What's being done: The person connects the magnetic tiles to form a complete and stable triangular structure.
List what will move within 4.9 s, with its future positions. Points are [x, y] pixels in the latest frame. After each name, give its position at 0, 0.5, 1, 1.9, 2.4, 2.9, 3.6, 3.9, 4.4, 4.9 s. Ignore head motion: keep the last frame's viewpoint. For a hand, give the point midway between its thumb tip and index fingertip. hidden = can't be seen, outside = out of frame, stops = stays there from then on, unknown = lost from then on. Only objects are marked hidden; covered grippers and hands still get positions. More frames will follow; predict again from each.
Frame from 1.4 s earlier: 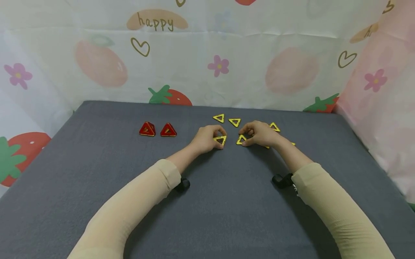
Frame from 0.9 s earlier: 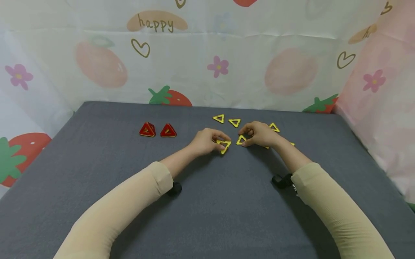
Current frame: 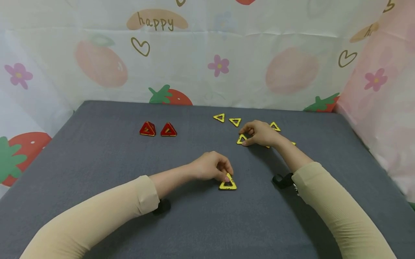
yellow and red triangular magnetic tile: [242, 140] [242, 140] [242, 140] [241, 139] [242, 146] [239, 169] [237, 178] stops
right hand: [236, 137] [236, 137] [236, 137] [236, 138] [237, 143] [235, 164] [233, 172] [232, 172] [229, 178] [228, 178]

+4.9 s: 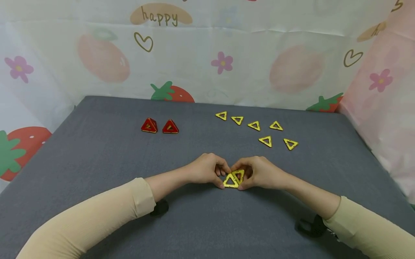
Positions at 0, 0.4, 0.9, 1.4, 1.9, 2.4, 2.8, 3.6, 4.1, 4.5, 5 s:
left hand: [224, 177] [224, 176] [223, 176] [222, 171] [222, 177] [222, 177] [222, 152] [219, 111] [224, 114] [223, 117] [221, 116]

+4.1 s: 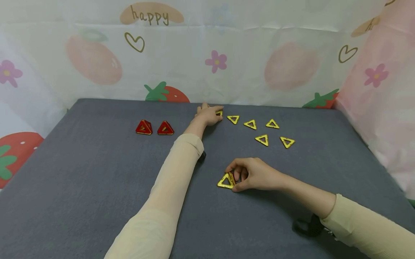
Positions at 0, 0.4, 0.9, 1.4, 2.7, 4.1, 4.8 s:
yellow and red triangular magnetic tile: [219, 114] [218, 115] [217, 118] [234, 120] [217, 173] [221, 175] [223, 176]
left hand: [220, 113] [219, 116] [217, 116] [230, 118] [214, 165] [218, 172] [221, 175]

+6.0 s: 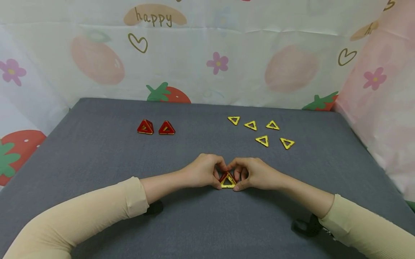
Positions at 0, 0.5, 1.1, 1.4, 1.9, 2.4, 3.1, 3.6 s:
left hand: [221, 177] [221, 177] [219, 180] [219, 180] [218, 178] [220, 141] [228, 116] [232, 118]

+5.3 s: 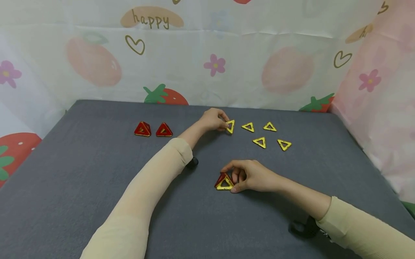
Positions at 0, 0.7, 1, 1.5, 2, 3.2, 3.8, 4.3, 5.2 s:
yellow and red triangular magnetic tile: [230, 127] [221, 140] [215, 152] [206, 160] [217, 173] [226, 184] [225, 183] [226, 184] [220, 175]
left hand: [225, 125] [217, 136] [212, 147] [205, 158] [212, 168] [220, 179] [221, 179] [220, 180] [214, 171]

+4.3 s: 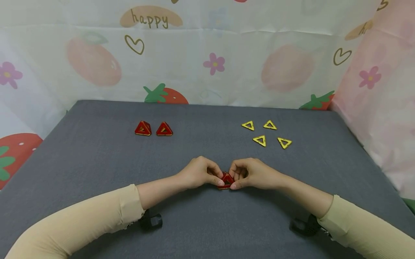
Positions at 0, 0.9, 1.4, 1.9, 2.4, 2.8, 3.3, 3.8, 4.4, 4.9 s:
yellow and red triangular magnetic tile: [226, 182] [220, 173] [192, 157] [158, 145] [134, 144] [132, 150] stops
left hand: [220, 178] [214, 170] [189, 154] [157, 143] [136, 143] [134, 147] [134, 147] [134, 147] [141, 127] [190, 132]
right hand: [227, 180] [221, 173] [197, 158] [166, 145] [144, 144] [141, 149] [141, 150] [141, 149] [158, 133] [201, 120]

